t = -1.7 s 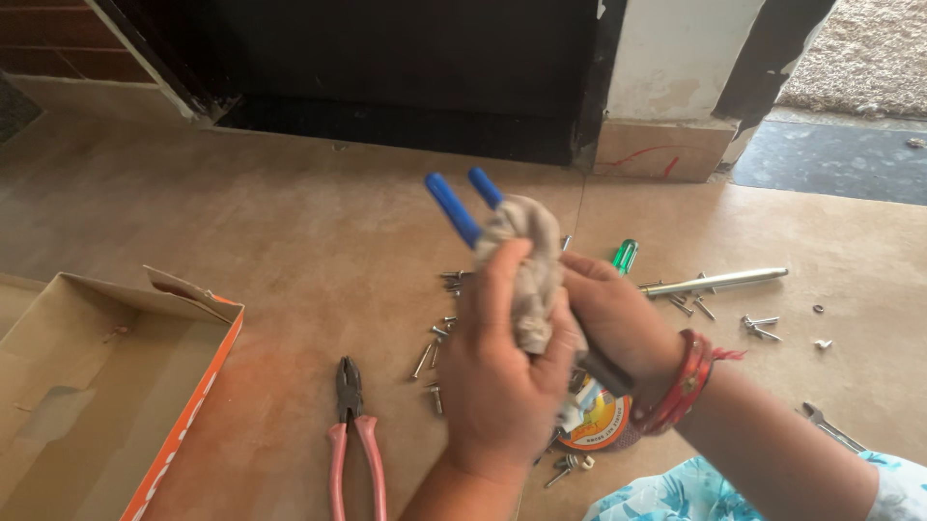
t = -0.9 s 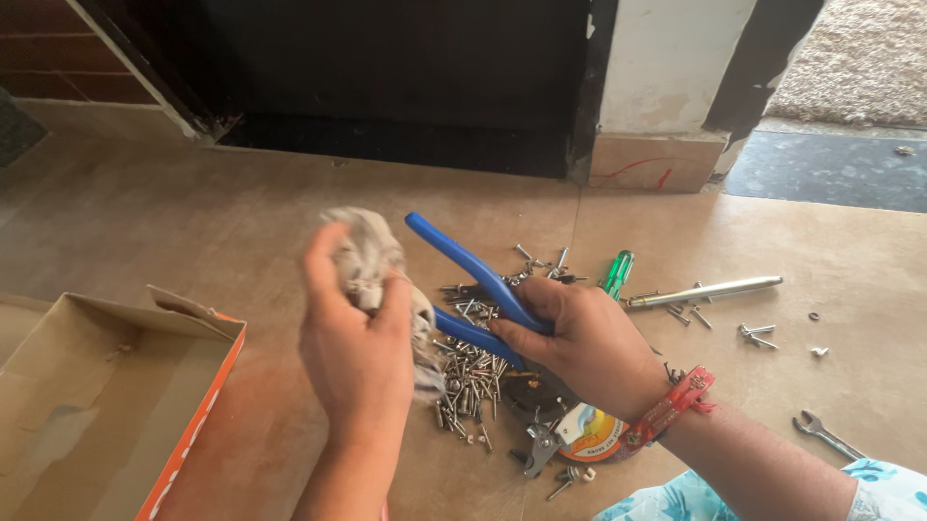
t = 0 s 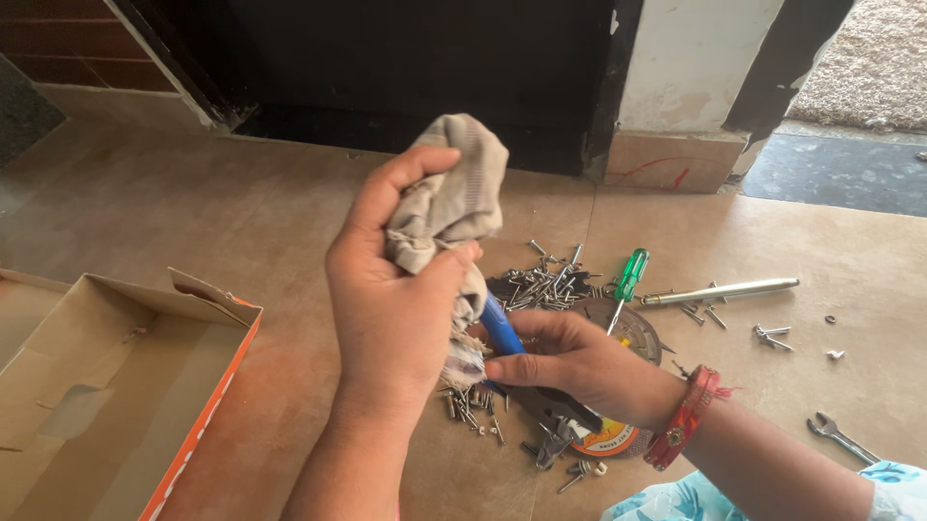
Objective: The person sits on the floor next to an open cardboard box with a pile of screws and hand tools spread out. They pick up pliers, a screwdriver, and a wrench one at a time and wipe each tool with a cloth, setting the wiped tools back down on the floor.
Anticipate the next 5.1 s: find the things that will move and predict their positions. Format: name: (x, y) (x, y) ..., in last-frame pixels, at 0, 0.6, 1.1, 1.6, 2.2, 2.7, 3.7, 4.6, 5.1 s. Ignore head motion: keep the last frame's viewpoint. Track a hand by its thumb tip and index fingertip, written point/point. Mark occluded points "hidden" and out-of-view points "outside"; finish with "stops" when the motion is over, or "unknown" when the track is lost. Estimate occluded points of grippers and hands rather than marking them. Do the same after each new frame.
blue-handled pliers: (507, 344) (440, 235) (434, 293) (426, 312) (443, 305) (441, 285) (487, 349) (499, 348) (494, 357)
beige wiping cloth: (449, 217) (522, 267) (520, 323) (495, 320) (500, 310) (503, 293) (396, 302) (470, 301) (410, 274)
left hand: (469, 240)/(453, 152) (518, 303)/(525, 243) (555, 390)/(541, 329) (498, 338)/(493, 275) (516, 345)/(513, 291) (519, 335)/(520, 293) (447, 341)/(431, 300) (500, 343)/(505, 306) (432, 306)/(425, 254)
right hand: (492, 367)/(470, 349) (537, 375)/(502, 328) (523, 396)/(492, 350) (500, 412)/(478, 359) (499, 403)/(479, 340) (495, 391)/(484, 344) (498, 420)/(480, 373) (512, 388)/(489, 378) (516, 403)/(481, 378)

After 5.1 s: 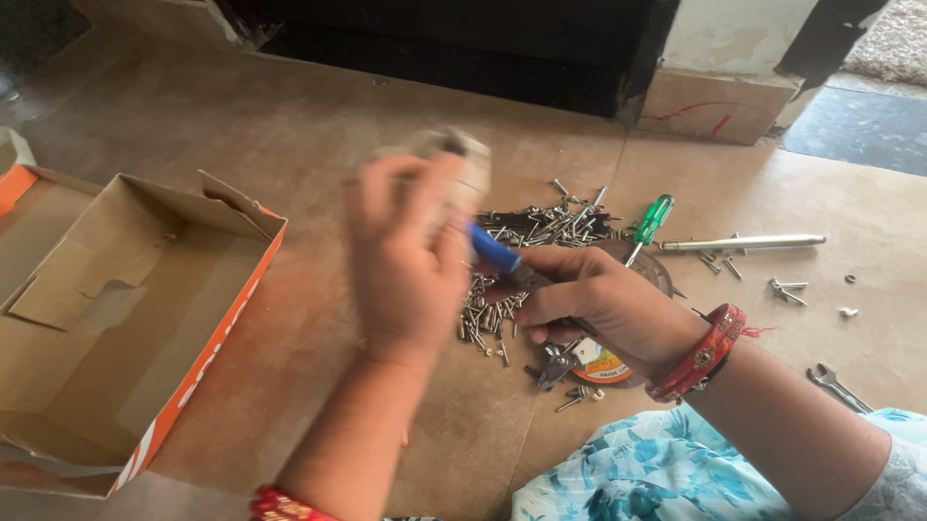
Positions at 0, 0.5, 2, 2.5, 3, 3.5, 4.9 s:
blue-handled pliers: (514, 269) (508, 197) (515, 261) (511, 269) (590, 208) (593, 202) (575, 241)
beige wiping cloth: (442, 174) (552, 210) (461, 186) (449, 170) (490, 186) (571, 225) (524, 226)
left hand: (461, 208)/(458, 155) (532, 286)/(570, 241) (454, 215)/(476, 161) (441, 230)/(450, 165) (473, 235)/(473, 172) (570, 295)/(576, 228) (510, 277)/(537, 206)
right hand: (532, 312)/(500, 288) (553, 272)/(539, 246) (558, 288)/(493, 264) (538, 288)/(494, 268) (591, 196)/(558, 198) (586, 209)/(570, 204) (571, 234)/(567, 219)

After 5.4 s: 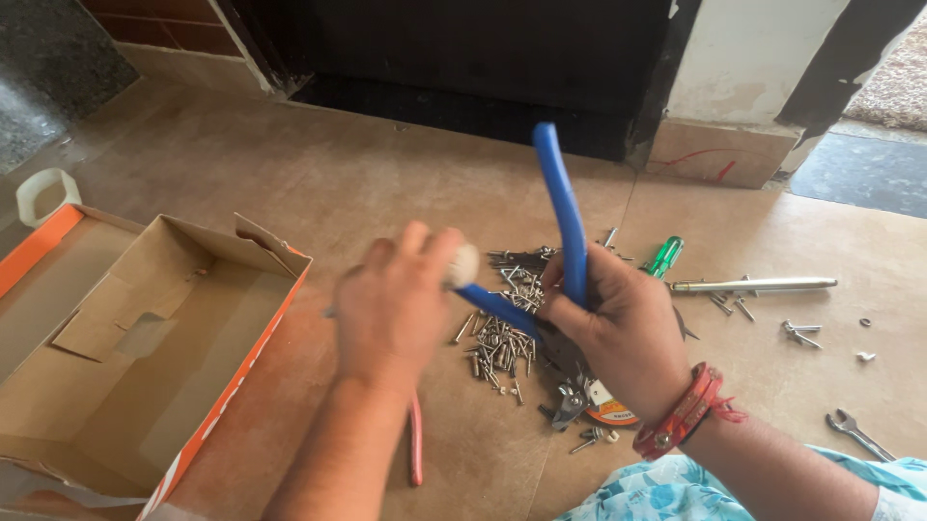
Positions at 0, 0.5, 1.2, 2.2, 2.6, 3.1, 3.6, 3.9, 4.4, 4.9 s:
blue-handled pliers: (558, 307) (600, 288) (611, 274) (570, 334) (520, 317) (543, 287) (548, 277) (570, 285) (559, 294) (573, 294)
beige wiping cloth: (455, 266) (535, 265) (556, 257) (435, 287) (407, 252) (452, 215) (494, 232) (438, 223) (460, 257) (483, 278)
left hand: (437, 276)/(447, 239) (538, 317)/(520, 219) (577, 291)/(545, 236) (396, 234)/(415, 229) (433, 242)/(395, 211) (504, 253)/(467, 198) (522, 264)/(506, 222) (470, 247)/(456, 202) (482, 272)/(466, 227) (489, 254)/(468, 214)
right hand: (547, 302)/(552, 289) (594, 266)/(587, 261) (606, 251)/(595, 245) (552, 290)/(534, 328) (544, 279)/(492, 328) (553, 277)/(530, 277) (560, 271)/(537, 281) (587, 254)/(569, 285) (565, 266)/(565, 299) (589, 244)/(574, 291)

